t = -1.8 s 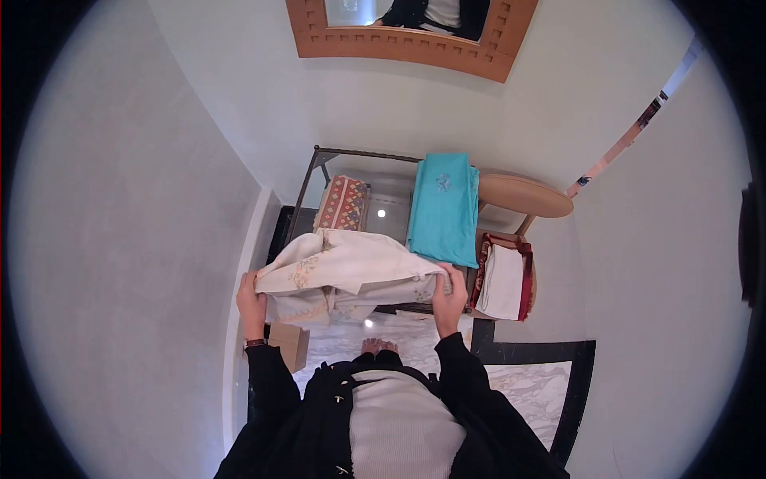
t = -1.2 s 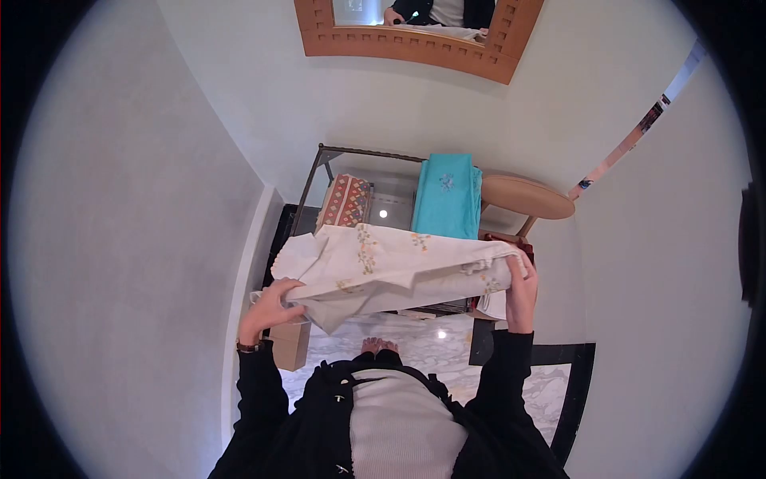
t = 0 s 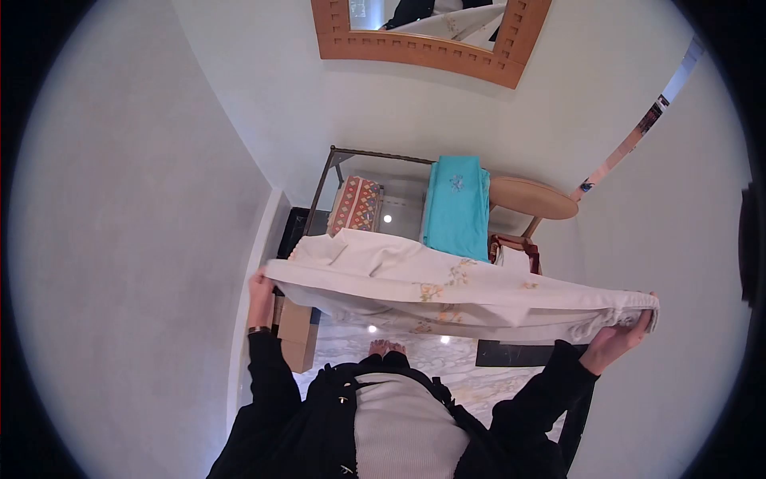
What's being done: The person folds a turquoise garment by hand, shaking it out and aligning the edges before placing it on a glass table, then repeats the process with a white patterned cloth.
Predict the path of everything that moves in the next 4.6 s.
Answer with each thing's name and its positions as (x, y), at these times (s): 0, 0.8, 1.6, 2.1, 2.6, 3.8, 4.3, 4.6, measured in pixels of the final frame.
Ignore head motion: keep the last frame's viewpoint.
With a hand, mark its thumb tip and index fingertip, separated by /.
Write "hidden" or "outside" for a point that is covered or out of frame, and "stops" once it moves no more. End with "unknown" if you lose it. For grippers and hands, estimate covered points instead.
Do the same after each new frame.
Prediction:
white cloth with floral embroidery: (437, 290) (424, 326) (435, 400) (413, 423) (385, 419) outside outside outside
left hand: (271, 271)/(275, 270) (234, 248)/(229, 243) (178, 273)/(176, 267) (91, 298)/(93, 286) (91, 244)/(99, 235) outside outside outside/(582, 473)
right hand: (649, 310)/(649, 294) (693, 388)/(699, 371) (676, 391)/(675, 378) (647, 385)/(644, 385) (662, 328)/(655, 330) (669, 324)/(654, 326) (688, 412)/(670, 386) (622, 478)/(583, 456)

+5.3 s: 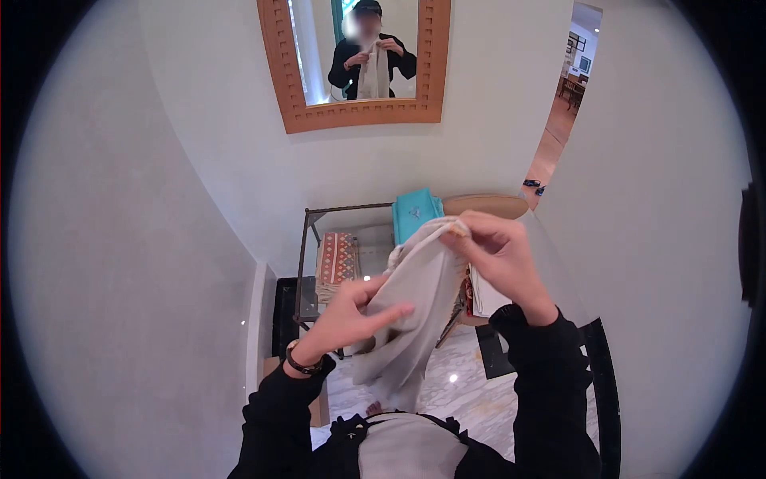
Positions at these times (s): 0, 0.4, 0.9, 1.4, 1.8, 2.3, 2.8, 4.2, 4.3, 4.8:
white cloth with floral embroidery: (419, 309) (461, 283) (435, 283) (384, 256) (368, 251) (383, 267) (434, 310) (478, 304) (479, 307) (455, 294)
left hand: (408, 312)/(408, 293) (382, 376)/(384, 355) (299, 336)/(292, 329) (189, 253)/(180, 248) (165, 227)/(161, 220) (161, 255)/(162, 252) (266, 394)/(249, 394) (384, 447)/(393, 448) (404, 446)/(413, 447) (408, 418)/(423, 426)
right hand: (448, 239)/(438, 230) (545, 180)/(531, 173) (607, 178)/(598, 169) (605, 171)/(594, 166) (592, 171)/(581, 165) (576, 167)/(571, 165) (557, 168)/(550, 169) (533, 158)/(533, 163) (529, 155)/(529, 160) (515, 165)/(516, 179)

